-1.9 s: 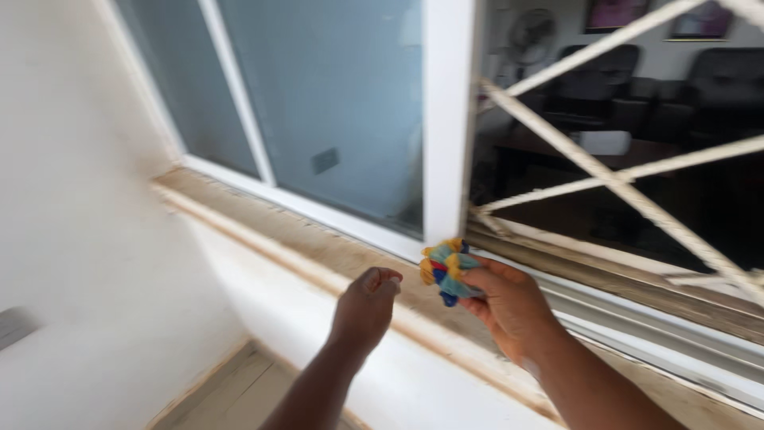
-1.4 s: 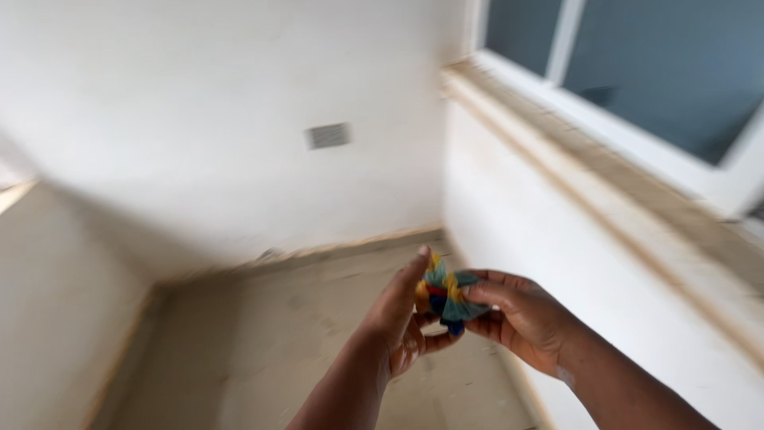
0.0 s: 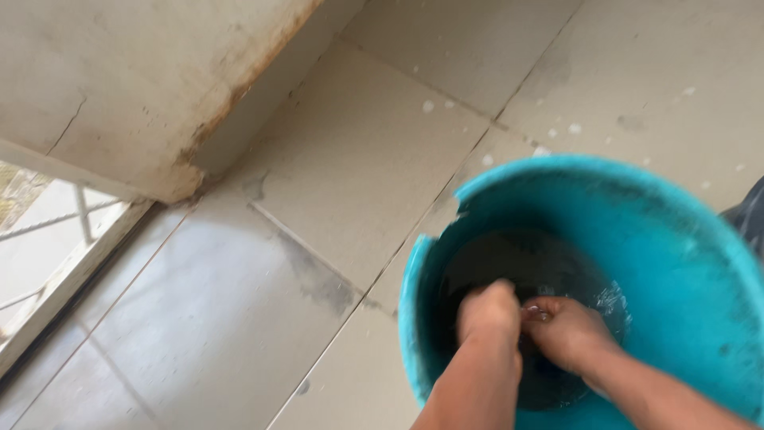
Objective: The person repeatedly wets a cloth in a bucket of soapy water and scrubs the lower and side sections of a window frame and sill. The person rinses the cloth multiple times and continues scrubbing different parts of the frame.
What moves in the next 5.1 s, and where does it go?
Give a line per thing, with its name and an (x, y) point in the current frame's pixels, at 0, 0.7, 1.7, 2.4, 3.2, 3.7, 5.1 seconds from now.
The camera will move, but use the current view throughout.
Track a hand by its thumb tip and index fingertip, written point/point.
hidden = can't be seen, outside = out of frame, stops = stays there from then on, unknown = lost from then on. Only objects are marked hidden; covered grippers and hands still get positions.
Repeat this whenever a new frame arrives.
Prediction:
multicolored cleaning cloth: hidden (510, 345) (574, 341) (562, 371) hidden hidden hidden
left hand: (507, 290)/(499, 293) (491, 295)/(512, 330) (549, 362)/(543, 340) (544, 372)/(484, 313) (636, 384)/(546, 332) outside/(507, 361) unknown
right hand: (524, 328)/(529, 322) (504, 355)/(514, 370) (601, 277)/(543, 288) (543, 307)/(539, 281) (539, 280)/(505, 316) (512, 318)/(491, 352) unknown

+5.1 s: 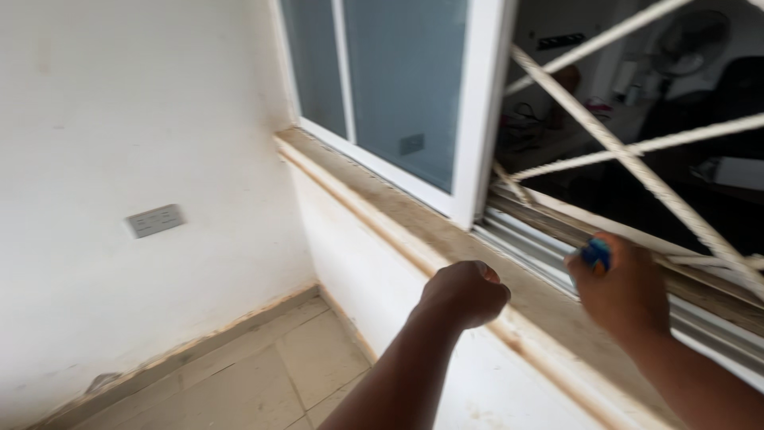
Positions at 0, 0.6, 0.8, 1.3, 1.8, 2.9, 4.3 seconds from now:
multicolored cleaning cloth: (596, 256) (582, 294) (566, 281) (672, 351) outside outside outside
left hand: (491, 295)/(486, 280) (552, 331)/(522, 302) (550, 340)/(523, 303) (510, 327)/(498, 305) outside outside outside
right hand: (560, 263)/(582, 251) (571, 281)/(578, 275) (561, 274)/(572, 268) (680, 361)/(690, 353) outside outside outside

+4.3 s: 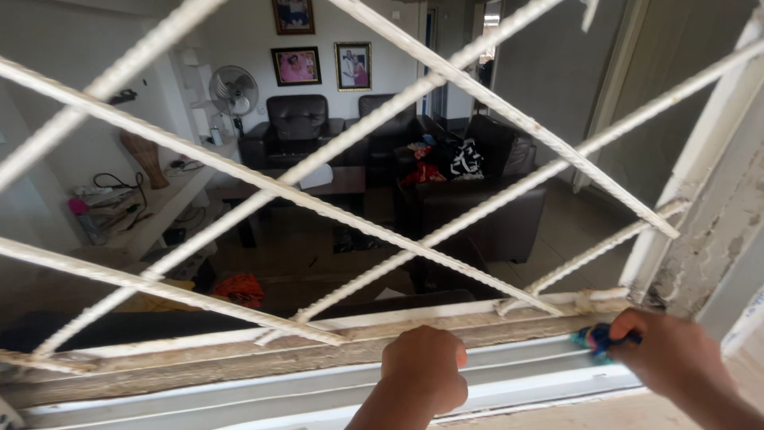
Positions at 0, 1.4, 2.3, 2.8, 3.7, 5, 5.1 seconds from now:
multicolored cleaning cloth: (600, 342) (572, 341) (639, 329) (531, 347) (649, 334) (156, 390) (164, 383)
left hand: (444, 387)/(457, 365) (455, 375)/(472, 363) (455, 378)/(471, 365) (457, 381)/(472, 367) (455, 381)/(468, 370) outside/(91, 421) outside/(89, 422)
right hand: (608, 350)/(614, 338) (590, 354)/(595, 360) (653, 344)/(654, 333) (537, 365)/(556, 363) (662, 347)/(671, 336) (156, 404)/(169, 399) (158, 391)/(175, 392)

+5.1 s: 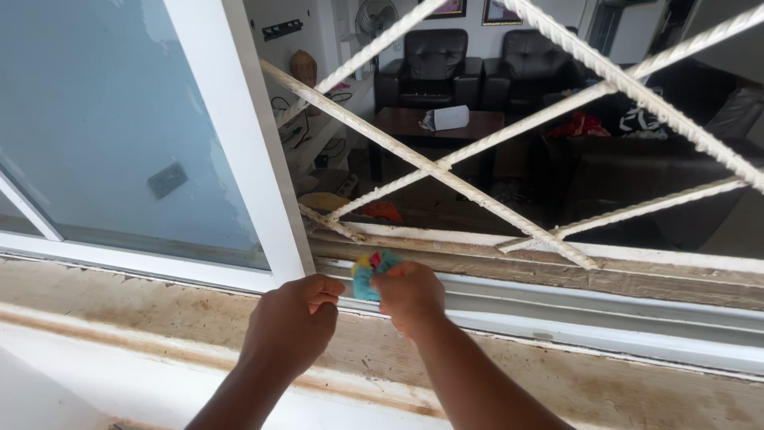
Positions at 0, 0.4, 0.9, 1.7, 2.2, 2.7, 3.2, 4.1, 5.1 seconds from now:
multicolored cleaning cloth: (374, 275) (430, 262) (366, 286) (460, 332) (434, 334) (407, 336) outside hidden (302, 331)
left hand: (328, 304)/(338, 289) (349, 291)/(362, 275) (343, 320)/(355, 295) (298, 315)/(314, 309) (180, 359)/(193, 342) (368, 342)/(382, 320) (646, 421)/(625, 368) (627, 429)/(623, 373) (203, 370)/(231, 339)
right hand: (372, 279)/(381, 284) (442, 263)/(431, 252) (378, 282)/(368, 262) (458, 331)/(470, 314) (260, 356)/(245, 340) (421, 358)/(403, 323) outside outside (301, 383)/(303, 323)

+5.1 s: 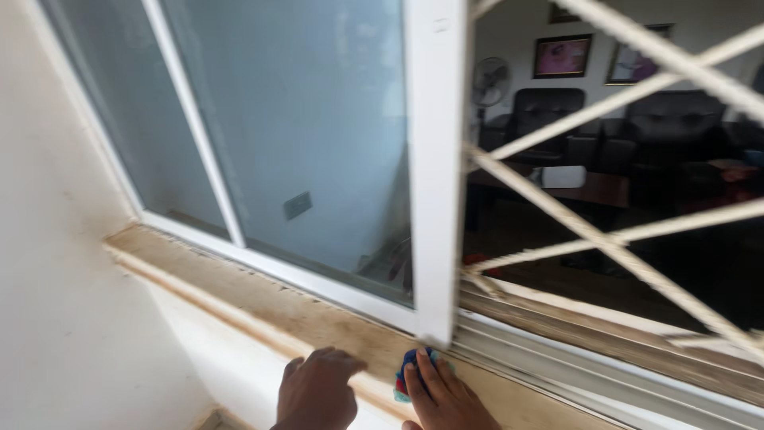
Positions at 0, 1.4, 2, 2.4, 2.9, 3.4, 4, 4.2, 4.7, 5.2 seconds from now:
multicolored cleaning cloth: (413, 375) (157, 389) outside outside outside outside outside outside outside outside
left hand: (333, 384)/(356, 362) outside outside unknown
right hand: (404, 428)/(414, 367) (179, 373)/(156, 372) outside outside outside outside outside outside outside outside

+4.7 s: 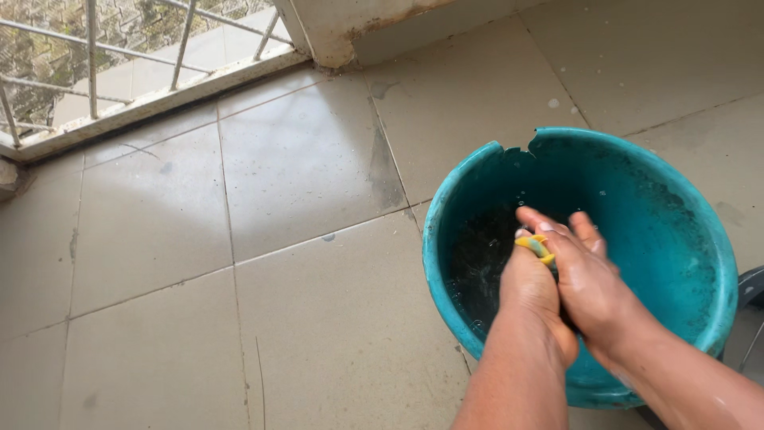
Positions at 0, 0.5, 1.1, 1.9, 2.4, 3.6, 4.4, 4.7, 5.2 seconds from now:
multicolored cleaning cloth: (536, 248) (556, 208) (588, 231) hidden hidden hidden hidden hidden hidden
left hand: (520, 226)/(570, 238) (532, 193)/(579, 226) (576, 206)/(572, 197) (757, 203)/(538, 176) (731, 174)/(602, 217) unknown
right hand: (553, 221)/(532, 212) (578, 188)/(549, 186) (578, 175)/(577, 176) (602, 146)/(563, 193) (605, 155)/(564, 202) unknown

